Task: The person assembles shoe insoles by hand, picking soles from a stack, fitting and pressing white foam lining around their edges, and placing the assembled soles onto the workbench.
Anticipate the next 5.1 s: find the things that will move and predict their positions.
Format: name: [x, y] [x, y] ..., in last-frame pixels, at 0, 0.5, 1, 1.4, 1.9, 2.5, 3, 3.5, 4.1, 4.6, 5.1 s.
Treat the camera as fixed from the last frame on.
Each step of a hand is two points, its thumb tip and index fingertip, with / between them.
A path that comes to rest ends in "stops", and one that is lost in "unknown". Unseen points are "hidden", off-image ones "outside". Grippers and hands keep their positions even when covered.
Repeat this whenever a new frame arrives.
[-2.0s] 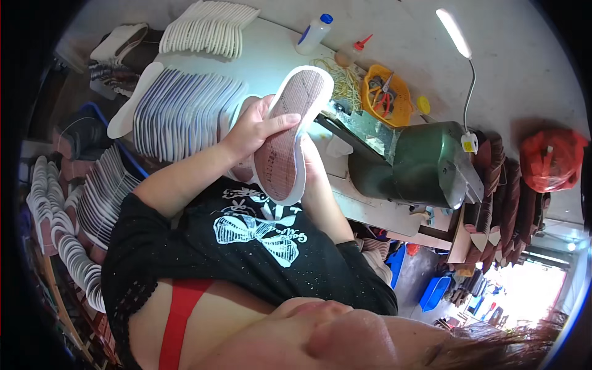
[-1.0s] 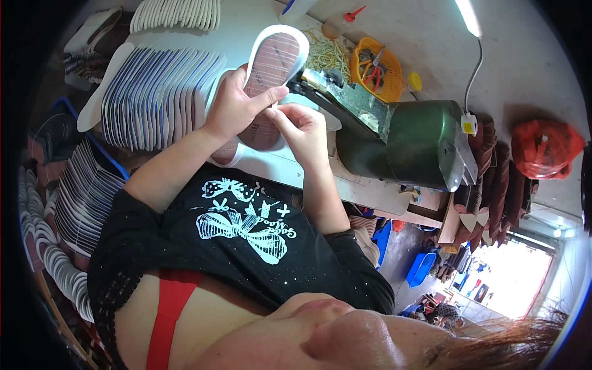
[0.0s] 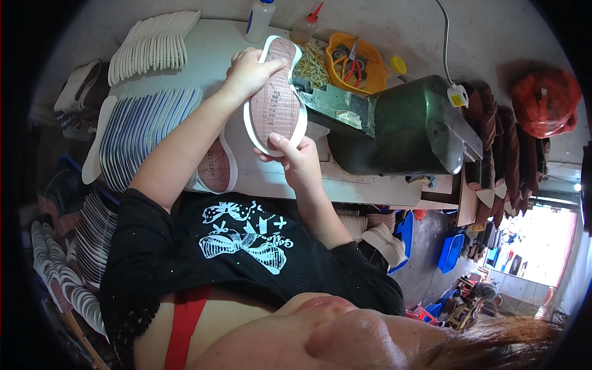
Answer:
pink insole with white edging: [275, 97] [265, 86] [247, 93] [235, 95] [245, 130] [270, 117] [280, 88] [270, 79] [237, 133] [265, 141] [285, 112]
left hand: [283, 63]/[276, 62] [276, 84]/[276, 73] [265, 84]/[248, 81] [261, 80]/[245, 84] [272, 86]/[250, 104] [276, 85]/[251, 94] [283, 58]/[259, 69] [273, 78]/[269, 71] [276, 95]/[256, 105] [283, 90]/[266, 112] [286, 71]/[258, 83]
right hand: [276, 136]/[267, 134] [285, 99]/[269, 102] [288, 97]/[272, 99] [287, 91]/[269, 94] [289, 99]/[277, 100] [275, 117]/[264, 118] [267, 121]/[255, 121] [281, 95]/[265, 99] [288, 91]/[274, 97] [289, 114]/[275, 117] [299, 123]/[285, 127]

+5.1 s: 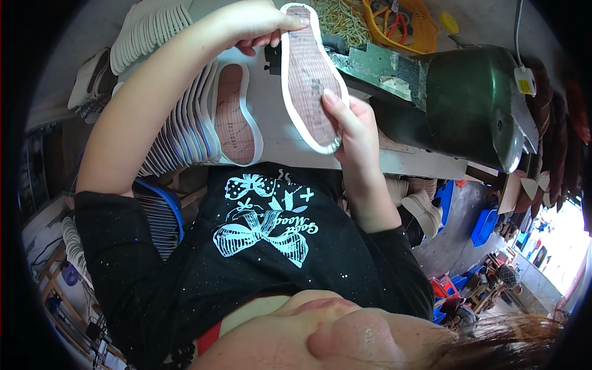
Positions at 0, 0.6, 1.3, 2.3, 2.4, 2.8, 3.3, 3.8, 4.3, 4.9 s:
pink insole with white edging: [310, 79] [261, 144] [270, 117] stops
pink insole with white edging: [235, 116] [235, 116] [233, 116] [262, 102] [260, 107] [263, 80] [297, 73] [302, 58] [287, 44] [252, 86]
left hand: [308, 26]/[275, 44] [238, 94]/[229, 64] [219, 79]/[188, 63] [275, 124]/[270, 90] [275, 122]/[272, 87] [274, 81]/[264, 56] [300, 34]/[290, 29] [304, 20]/[286, 19] [299, 45]/[298, 28] [299, 55]/[265, 55]
right hand: [330, 92]/[313, 96] [281, 168]/[290, 166] [245, 156]/[263, 146] [274, 136]/[279, 138] [274, 138]/[279, 139] [277, 119]/[280, 122] [317, 100]/[307, 98] [310, 107]/[297, 109] [320, 57]/[301, 59] [325, 55]/[308, 56]

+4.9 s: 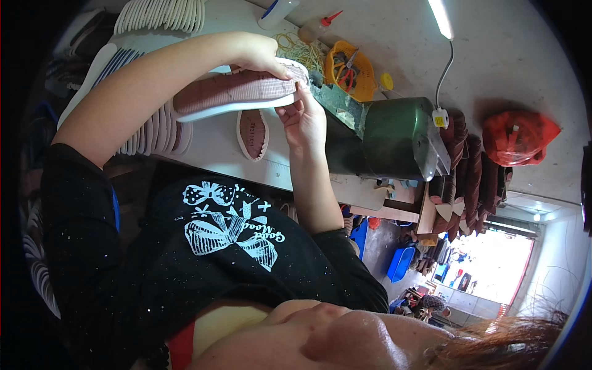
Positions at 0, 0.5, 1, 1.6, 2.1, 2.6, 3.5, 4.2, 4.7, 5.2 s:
pink insole with white edging: [242, 92] [277, 112] [284, 94] [285, 75] [232, 72] [273, 128] [247, 91] [257, 100] [239, 106] [274, 49]
left hand: [288, 80]/[259, 72] [287, 88]/[264, 94] [292, 63]/[267, 69] [298, 61]/[289, 55] [272, 72]/[261, 65] [294, 85]/[274, 101] [267, 43]/[271, 63] [262, 104]/[256, 111] [237, 68]/[237, 73] [279, 202]/[310, 179]
right hand: [307, 85]/[292, 83] [290, 99]/[281, 97] [278, 126]/[268, 126] [297, 81]/[283, 85] [301, 78]/[284, 80] [298, 98]/[282, 100] [250, 120]/[247, 117] [258, 126]/[270, 131] [276, 131]/[278, 113] [303, 115]/[284, 109]

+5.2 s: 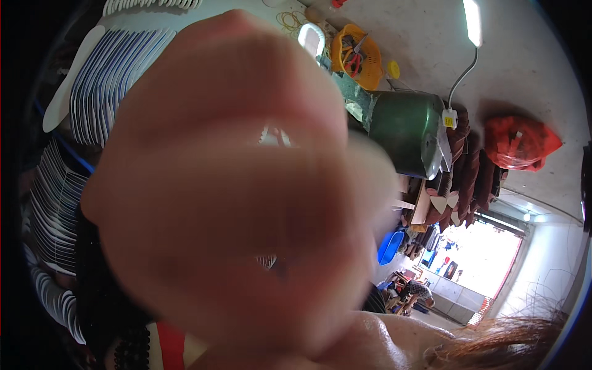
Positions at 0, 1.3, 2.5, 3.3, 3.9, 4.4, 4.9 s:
pink insole with white edging: [312, 42] [226, 67] [259, 52] stops
pink insole with white edging: hidden hidden [276, 119] [272, 125] [260, 98] [267, 80] [280, 78]
left hand: [320, 231]/[366, 224] [263, 271]/[270, 202] [248, 75]/[263, 65] [279, 89]/[288, 85] [272, 102]/[270, 80] [277, 92]/[270, 72] [283, 43]/[279, 44]
right hand: [319, 108]/[299, 98] [196, 102]/[200, 112] [310, 153]/[296, 159] [291, 106]/[272, 98] [265, 116]/[257, 119] [259, 112]/[257, 116] [282, 114]/[272, 112]

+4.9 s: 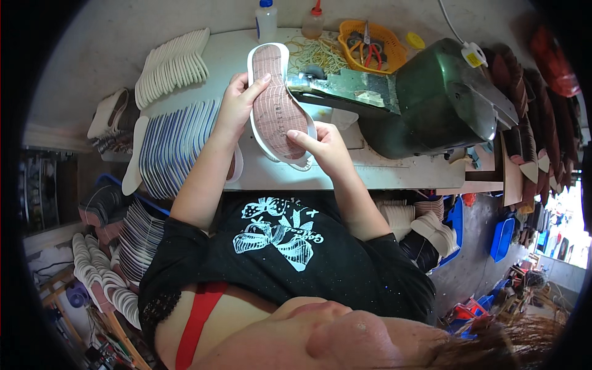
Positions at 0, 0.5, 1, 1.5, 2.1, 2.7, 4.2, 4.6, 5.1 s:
pink insole with white edging: [278, 106] [269, 102] [266, 102] [288, 97] [286, 86] [274, 82] [292, 93] [291, 77] [282, 83]
left hand: [264, 78]/[268, 79] [263, 86]/[269, 75] [275, 97]/[272, 88] [290, 70]/[284, 69] [286, 54]/[275, 64] [285, 78]/[276, 76] [291, 64]/[274, 76] [292, 61]/[292, 43] [288, 76]/[271, 70]
right hand: [292, 135]/[286, 137] [279, 108]/[273, 117] [280, 133]/[277, 133] [303, 118]/[298, 113] [288, 117]/[275, 124] [303, 85]/[280, 96] [292, 127]/[286, 126] [296, 89]/[283, 95] [303, 82]/[284, 91]

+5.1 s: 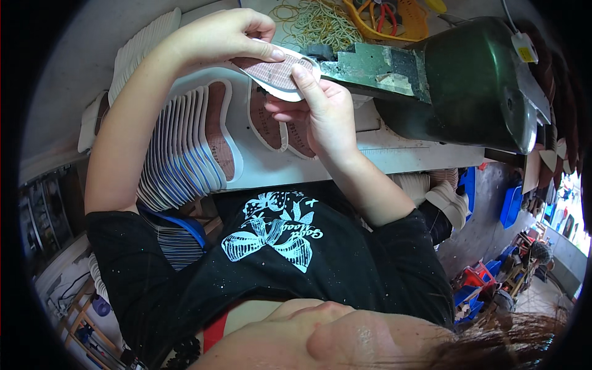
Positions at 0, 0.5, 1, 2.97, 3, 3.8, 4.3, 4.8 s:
pink insole with white edging: [273, 69] [270, 62] [231, 73] [246, 184] [247, 185] [245, 120] [245, 113] [245, 113]
pink insole with white edging: [220, 129] [220, 129] [220, 129] [220, 129] [220, 129] [220, 129] [225, 135] [228, 145]
left hand: [280, 59]/[256, 53] [279, 54]/[259, 53] [274, 59]/[256, 63] [208, 137]/[241, 154] [213, 141]/[244, 160] [165, 135]/[157, 124] [199, 125]/[188, 114] [201, 134]/[208, 110]
right hand: [303, 68]/[278, 79] [298, 75]/[275, 81] [303, 72]/[281, 73] [246, 215]/[261, 210] [246, 214]/[262, 211] [264, 140]/[249, 118] [229, 151]/[246, 152] [251, 168]/[247, 157]

